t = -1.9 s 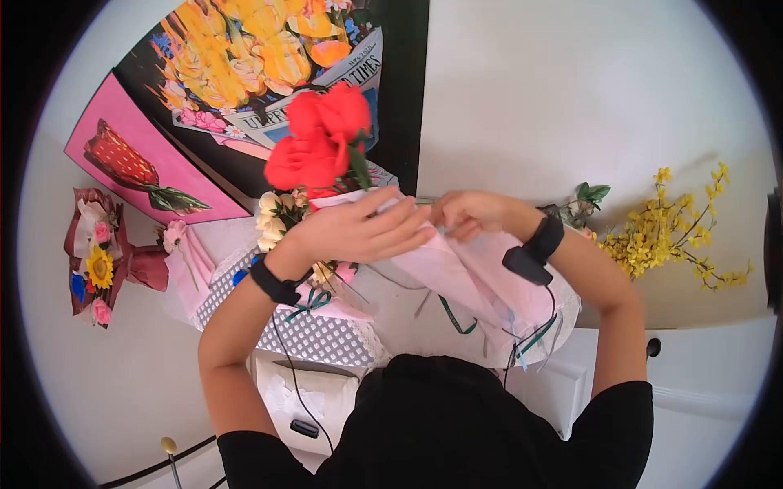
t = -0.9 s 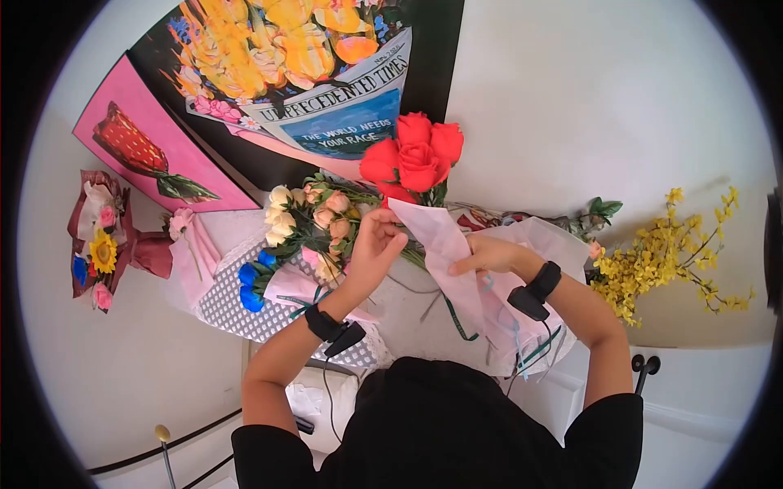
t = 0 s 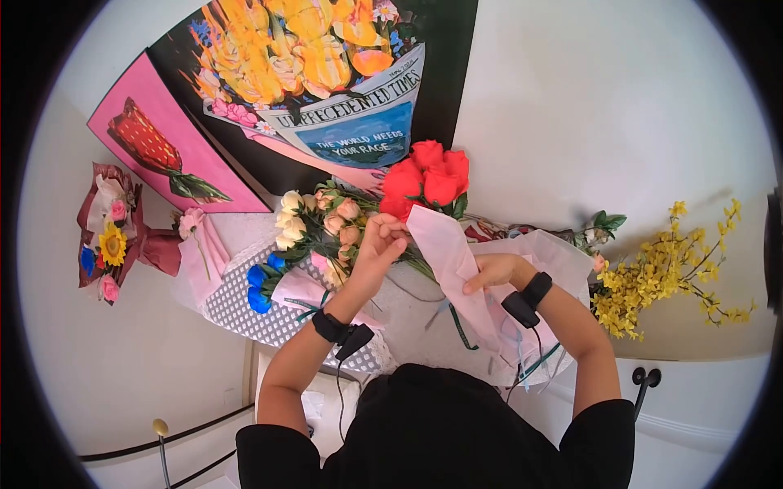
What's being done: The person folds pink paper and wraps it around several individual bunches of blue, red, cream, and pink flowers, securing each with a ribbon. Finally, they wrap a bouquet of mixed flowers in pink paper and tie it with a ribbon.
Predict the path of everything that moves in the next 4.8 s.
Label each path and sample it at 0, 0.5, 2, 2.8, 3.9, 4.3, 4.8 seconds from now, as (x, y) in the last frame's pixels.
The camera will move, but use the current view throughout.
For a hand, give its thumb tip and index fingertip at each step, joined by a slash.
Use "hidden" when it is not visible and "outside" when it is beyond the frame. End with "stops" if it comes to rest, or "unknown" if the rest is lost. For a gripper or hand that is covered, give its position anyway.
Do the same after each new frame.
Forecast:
red rose bouquet in pink paper: (436, 225) (425, 230) (426, 250) stops
light blue ribbon: hidden (435, 316) (434, 296) (450, 270) (452, 270) (445, 273) (443, 264)
left hand: (404, 239)/(396, 220) (400, 244)/(393, 222) (427, 297)/(428, 297) (439, 277)/(440, 275) (436, 277)/(441, 274) (441, 300)/(440, 296) (434, 276)/(438, 271)
right hand: (464, 293)/(447, 288) (459, 295)/(438, 289) (451, 290)/(460, 293) (460, 280)/(465, 277) (439, 279)/(440, 290) (438, 268)/(440, 284) (434, 279)/(440, 292)

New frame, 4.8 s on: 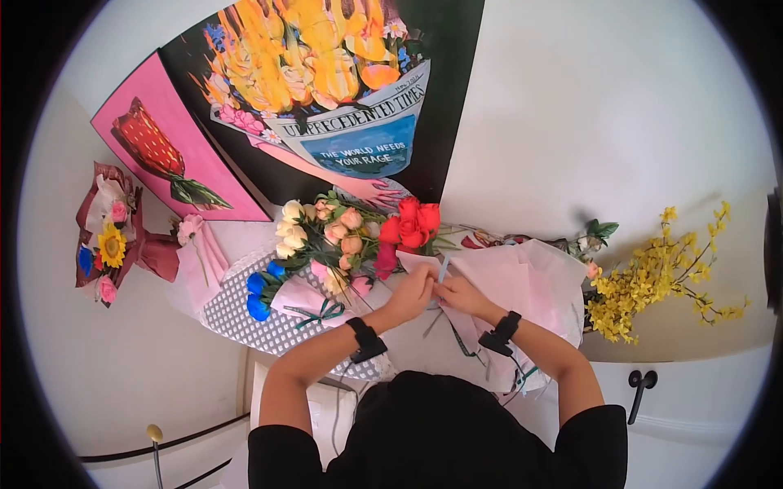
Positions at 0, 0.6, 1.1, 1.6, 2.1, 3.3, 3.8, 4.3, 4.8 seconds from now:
light blue ribbon: (442, 271) (452, 292) (443, 297) (450, 296) (448, 301) (445, 287) (442, 299) (442, 295) (447, 292)
left hand: (433, 284)/(437, 279) (435, 294)/(438, 290) (419, 303)/(425, 296) (424, 307)/(430, 300) (424, 314)/(429, 307) (430, 308)/(435, 299) (433, 309)/(437, 301) (437, 302)/(445, 294) (443, 296)/(446, 287)
right hand: (433, 286)/(439, 299) (449, 291)/(441, 296) (454, 293)/(454, 289) (465, 297)/(460, 304) (461, 297)/(461, 303) (446, 286)/(447, 289) (449, 303)/(450, 302) (448, 296)/(454, 301) (448, 294)/(452, 301)

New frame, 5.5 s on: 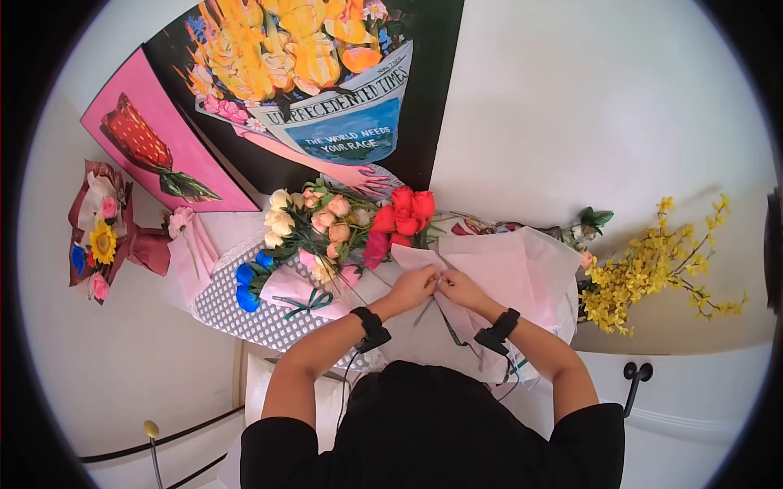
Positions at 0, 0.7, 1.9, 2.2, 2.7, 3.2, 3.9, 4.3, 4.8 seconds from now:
red rose bouquet in pink paper: (415, 252) (415, 252) (411, 203) (387, 199) (370, 197) (388, 196) (390, 221) (393, 224) (395, 228)
light blue ribbon: (438, 280) (433, 291) (434, 257) (435, 245) (424, 234) (430, 232) (424, 250) stops
left hand: (434, 283)/(435, 276) (415, 291)/(413, 288) (405, 203)/(397, 185) (373, 190)/(365, 180) (348, 187)/(332, 170) (377, 206)/(375, 208) (396, 215)/(388, 216) (401, 206)/(388, 206) (402, 209)/(391, 214)
right hand: (440, 284)/(442, 286) (447, 288)/(452, 280) (432, 276)/(443, 231) (447, 277)/(456, 256) (456, 266)/(454, 245) (432, 260)/(430, 238) (432, 280)/(438, 262) (436, 284)/(442, 273) (444, 280)/(444, 291)

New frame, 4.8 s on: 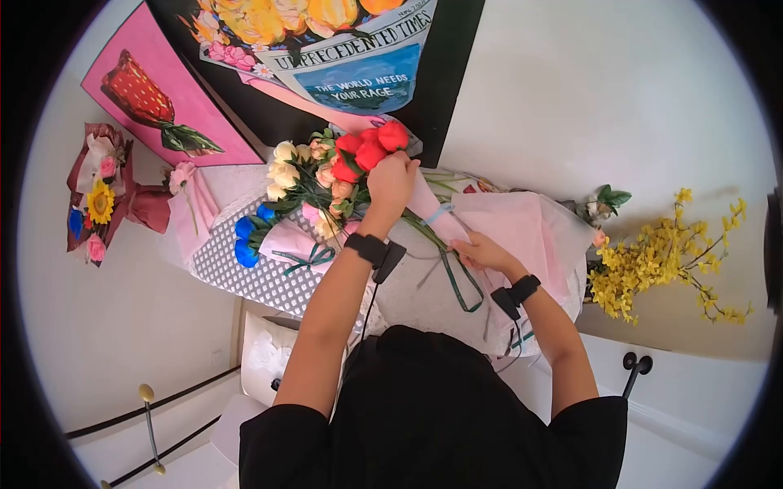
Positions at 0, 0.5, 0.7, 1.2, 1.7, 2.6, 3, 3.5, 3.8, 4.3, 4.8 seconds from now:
red rose bouquet in pink paper: (405, 183) (407, 183) (429, 212) (442, 207) (442, 200) (446, 198) (438, 195) stops
light blue ribbon: (438, 213) (445, 217) (453, 253) (455, 245) (459, 245) (465, 244) (468, 236) hidden hidden hidden hidden
left hand: (415, 164)/(402, 168) (333, 125)/(343, 104) (382, 162)/(390, 144) (390, 181)/(397, 160) (406, 191)/(416, 165) (407, 193)/(417, 179) (419, 148)/(428, 132) (413, 164)/(419, 150) (412, 183)/(422, 157) (415, 182)/(424, 161) (419, 161)/(422, 145)
right hand: (454, 242)/(453, 254) (462, 247)/(450, 241) (449, 240)/(437, 231) (435, 222)/(431, 219) (440, 214)/(433, 212) (450, 199)/(439, 196) (444, 192)/(443, 175) (443, 198)/(437, 192) (438, 203)/(434, 194) (448, 191)/(441, 184) (438, 194)/(431, 189)

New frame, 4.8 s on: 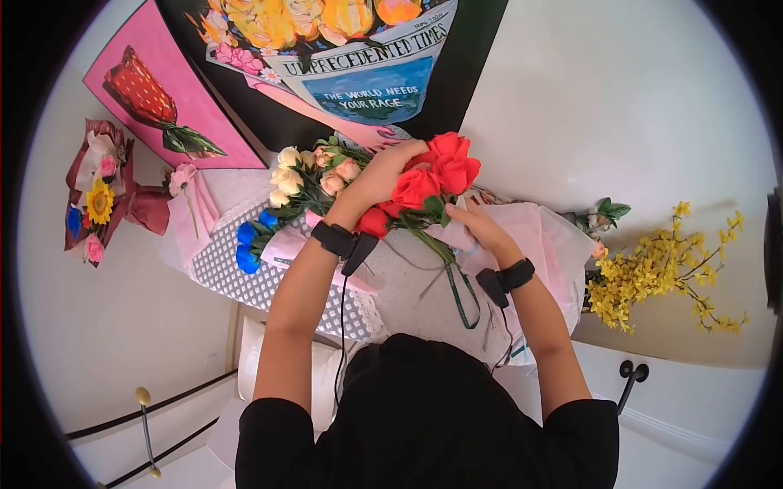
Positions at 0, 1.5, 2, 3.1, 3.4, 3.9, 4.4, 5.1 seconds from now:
red rose bouquet in pink paper: (440, 208) (382, 153) (349, 156) (330, 155) (325, 191) (323, 188) (313, 195) (257, 228)
light blue ribbon: hidden (429, 196) (399, 177) (383, 184) (379, 204) (377, 204) (362, 211) (294, 237)
left hand: (427, 174)/(431, 157) (380, 154)/(374, 138) (379, 168)/(365, 146) (340, 165)/(338, 157) (338, 177)/(324, 169) (332, 156)/(314, 159) (244, 128)/(248, 138) (241, 183)/(221, 177)
right hand: (445, 207)/(437, 200) (445, 222)/(455, 219) (437, 241)/(452, 196) (426, 226)/(426, 214) (432, 231)/(432, 223) (427, 234)/(434, 231) (409, 243)/(414, 244) (342, 266)/(333, 254)

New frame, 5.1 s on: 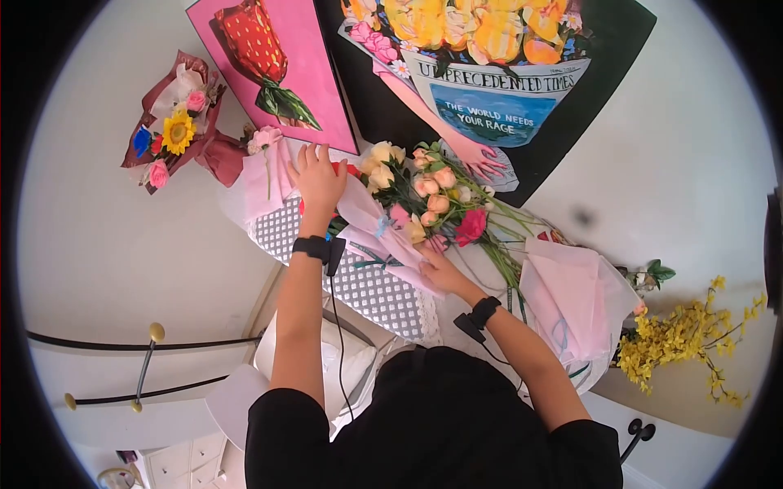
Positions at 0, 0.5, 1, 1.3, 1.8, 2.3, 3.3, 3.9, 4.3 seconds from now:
bunch of cream roses: (380, 165) (380, 165) (382, 168) (386, 159) (424, 129) (579, 239) (592, 212) (554, 179) (553, 181)
single cream rose: (416, 230) (416, 230) (416, 230) (416, 230) (416, 230) (416, 230) (416, 230) (423, 229) (477, 188)
left hand: (343, 159)/(324, 147) (339, 158)/(336, 159) (408, 184)/(384, 196) (413, 180)/(389, 190) (459, 166)/(448, 157) (562, 268)/(552, 216) (575, 242)/(579, 216) (410, 233)/(403, 231) (461, 181)/(458, 186)
right hand: (419, 264)/(412, 251) (438, 278)/(433, 263) (488, 249)/(481, 247) (485, 254)/(478, 251) (503, 236)/(496, 225) (619, 246)/(636, 198) (525, 259)/(526, 236) (538, 232)/(529, 234) (540, 231)/(542, 220)

